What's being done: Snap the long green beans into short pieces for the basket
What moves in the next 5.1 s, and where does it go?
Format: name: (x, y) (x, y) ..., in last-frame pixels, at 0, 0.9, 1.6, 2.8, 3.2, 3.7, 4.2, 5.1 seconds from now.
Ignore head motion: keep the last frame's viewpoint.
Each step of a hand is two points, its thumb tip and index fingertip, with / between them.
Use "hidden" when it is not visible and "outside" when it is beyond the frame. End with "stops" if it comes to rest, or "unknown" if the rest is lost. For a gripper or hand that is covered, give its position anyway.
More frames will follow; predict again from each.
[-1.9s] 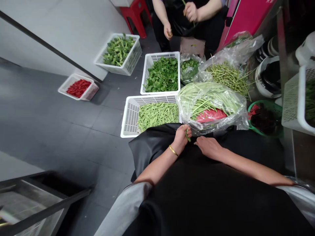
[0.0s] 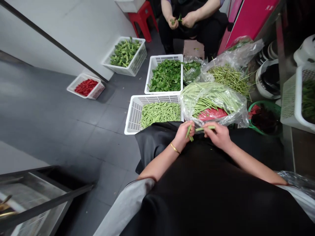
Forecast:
bunch of snapped green bean pieces: (190, 133) (198, 129) (192, 134) (195, 128) (203, 126) (196, 130) (201, 137) (195, 128)
long green bean: hidden hidden (211, 116) (200, 118) (207, 127) (215, 121) (206, 135) hidden
left hand: (194, 119)/(193, 126) (202, 127)/(200, 129) (203, 127)/(205, 130) (202, 114)/(198, 116) (212, 124)/(206, 122) (200, 114)/(200, 121) (210, 139)/(204, 138) (205, 127)/(204, 123)
right hand: (206, 125)/(203, 125) (202, 132)/(202, 137) (213, 118)/(212, 116) (216, 128)/(211, 123) (207, 132)/(209, 139) (216, 117)/(214, 120) (205, 142)/(208, 138) (207, 121)/(211, 118)

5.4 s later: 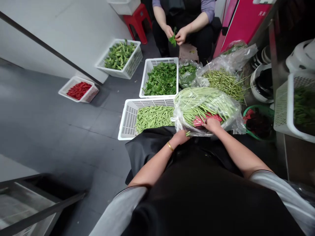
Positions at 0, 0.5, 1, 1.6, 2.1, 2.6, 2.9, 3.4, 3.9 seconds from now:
bunch of snapped green bean pieces: (188, 134) (194, 139) (190, 141) (194, 136) (193, 146) (188, 137) (185, 128) (180, 136) (183, 136)
long green bean: (203, 117) (198, 130) (199, 131) (197, 142) (198, 143) (195, 134) (191, 136) hidden hidden
left hand: (192, 140)/(190, 135) (203, 129)/(200, 131) (200, 140)/(202, 140) (202, 138)/(198, 135) (204, 151)/(196, 147) (195, 126)/(191, 130) (192, 126)/(189, 127) (185, 126)/(185, 128) (192, 128)/(191, 129)
right hand: (204, 125)/(208, 123) (203, 141)/(204, 145) (201, 152)/(203, 151) (195, 146)/(200, 149) (201, 143)/(206, 147) (203, 134)/(205, 142) (192, 140)/(197, 147) (201, 142)/(207, 144) (205, 126)/(208, 128)

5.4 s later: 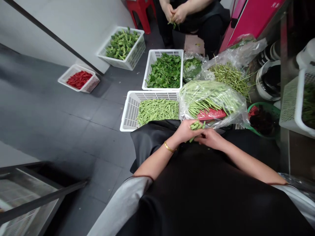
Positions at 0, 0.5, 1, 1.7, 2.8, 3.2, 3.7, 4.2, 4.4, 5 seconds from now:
bunch of snapped green bean pieces: (195, 127) (197, 131) (190, 124) (197, 133) (198, 132) (197, 133) (192, 125) (196, 130) (194, 131) (191, 132)
long green bean: hidden hidden (206, 106) (206, 120) (204, 130) (201, 128) hidden hidden hidden hidden
long green bean: hidden hidden hidden hidden hidden hidden (206, 109) (205, 122) (203, 119) (192, 122)
left hand: (207, 132)/(203, 130) (209, 129)/(203, 132) (193, 117)/(195, 115) (208, 130)/(205, 127) (207, 137)/(202, 131) (205, 127)/(201, 129) (197, 121)/(198, 117) (204, 123)/(202, 122) (204, 126)/(203, 123) (196, 120)/(195, 121)
right hand: (197, 139)/(200, 140) (206, 125)/(206, 132) (209, 108)/(212, 112) (199, 146)/(205, 151) (207, 131)/(208, 135) (204, 125)/(208, 132) (209, 117)/(212, 116) (207, 138)/(209, 141) (206, 142)/(209, 145) (207, 140)/(209, 143)

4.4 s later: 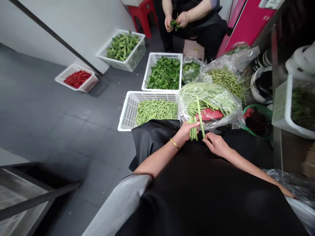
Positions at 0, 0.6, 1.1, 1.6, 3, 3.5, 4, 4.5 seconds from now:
bunch of snapped green bean pieces: (192, 129) (189, 129) (190, 131) (191, 132) (192, 123) (173, 109) hidden hidden
long green bean: (200, 117) (191, 119) (207, 125) (202, 123) (195, 128) hidden hidden hidden
long green bean: hidden hidden hidden hidden hidden hidden (203, 105) (199, 124)
left hand: (202, 123)/(201, 122) (194, 118)/(193, 119) (197, 122)/(196, 125) (201, 129)/(199, 128) (197, 124)/(195, 122) (180, 107)/(176, 105) (163, 100)/(161, 97) (204, 121)/(202, 123)
right hand: (204, 139)/(206, 142) (204, 136)/(207, 139) (208, 123)/(206, 121) (200, 126)/(200, 123) (193, 139)/(197, 144) (213, 136)/(212, 139) (205, 109)/(205, 108) (207, 134)/(210, 137)

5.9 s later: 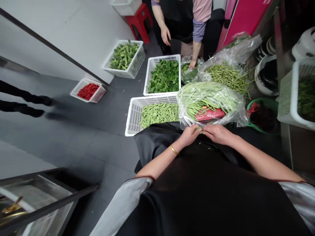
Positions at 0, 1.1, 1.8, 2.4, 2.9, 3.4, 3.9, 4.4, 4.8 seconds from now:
bunch of snapped green bean pieces: hidden (189, 126) (190, 140) (193, 131) (192, 135) (185, 126) (186, 130) (185, 133) (180, 129)
long green bean: hidden (198, 118) (207, 127) (195, 138) (197, 129) hidden hidden hidden hidden
long green bean: hidden hidden hidden hidden hidden (200, 108) (193, 128) (196, 125) (186, 123)
left hand: (203, 130)/(198, 134) (197, 119)/(195, 122) (200, 139)/(202, 143) (201, 132)/(196, 133) (197, 126)/(197, 131) (193, 124)/(192, 126) (194, 125)/(191, 128) (190, 123)/(190, 126) (184, 118)/(185, 123)
right hand: (204, 133)/(205, 135) (201, 120)/(202, 121) (202, 133)/(199, 132) (196, 138)/(200, 140) (202, 131)/(202, 134) (206, 111)/(206, 109) (202, 139)/(198, 139) (201, 129)/(203, 135) (196, 134)/(199, 139)

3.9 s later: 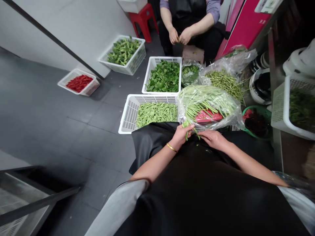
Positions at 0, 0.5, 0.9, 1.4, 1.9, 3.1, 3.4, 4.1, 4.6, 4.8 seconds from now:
bunch of snapped green bean pieces: (187, 130) (186, 133) (182, 128) (191, 132) (195, 133) (192, 130) (189, 132) (191, 132) (198, 132) (192, 128)
long green bean: (193, 128) (197, 126) (188, 122) (200, 128) (199, 136) hidden hidden hidden hidden hidden
left hand: (196, 125)/(192, 128) (192, 123)/(191, 126) (188, 118)/(188, 122) (199, 128)/(197, 134) (204, 131)/(199, 134) (203, 126)/(198, 126) (201, 130)/(194, 129) (198, 121)/(196, 125) (205, 125)/(203, 129) (198, 120)/(195, 124)
right hand: (202, 139)/(197, 139) (203, 129)/(204, 135) (197, 134)/(200, 139) (212, 119)/(209, 120) (200, 135)/(203, 138) (203, 139)/(205, 141) (199, 144)/(202, 148) (207, 130)/(202, 129) (207, 123)/(205, 131) (201, 123)/(201, 123)

